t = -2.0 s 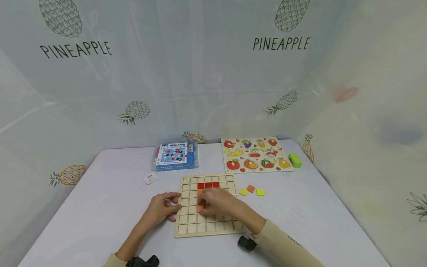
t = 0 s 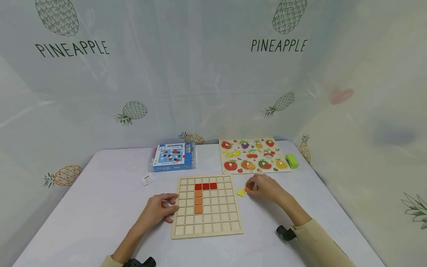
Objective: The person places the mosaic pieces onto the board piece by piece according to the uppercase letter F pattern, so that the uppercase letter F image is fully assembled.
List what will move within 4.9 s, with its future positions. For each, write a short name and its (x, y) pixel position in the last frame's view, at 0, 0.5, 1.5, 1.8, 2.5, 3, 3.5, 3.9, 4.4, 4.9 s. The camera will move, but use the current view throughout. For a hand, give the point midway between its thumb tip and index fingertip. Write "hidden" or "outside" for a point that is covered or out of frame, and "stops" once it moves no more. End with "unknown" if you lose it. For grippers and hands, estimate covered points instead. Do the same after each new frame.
orange square tile: (248, 189) (248, 188) (218, 204) (211, 209) (199, 218) stops
right hand: (249, 193) (249, 192) (218, 208) (210, 212) (197, 222) (196, 223) (199, 220) (216, 210) (238, 198) (244, 197)

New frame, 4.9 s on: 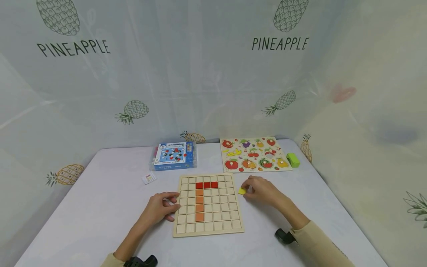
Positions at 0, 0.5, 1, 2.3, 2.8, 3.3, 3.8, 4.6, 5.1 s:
yellow square tile: (242, 191) (242, 191) (241, 189) (208, 199) stops
right hand: (245, 195) (245, 195) (244, 193) (209, 202) (217, 200) (249, 196) (260, 196) (264, 196) (254, 197)

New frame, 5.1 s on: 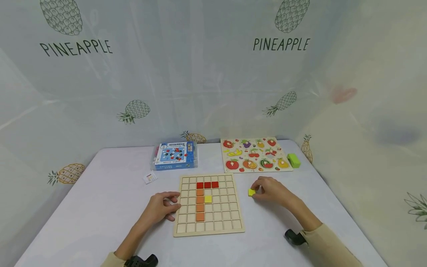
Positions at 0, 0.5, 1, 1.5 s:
yellow square tile: (252, 192) (230, 195) (218, 198) (216, 199)
right hand: (254, 197) (231, 200) (219, 201) (217, 202)

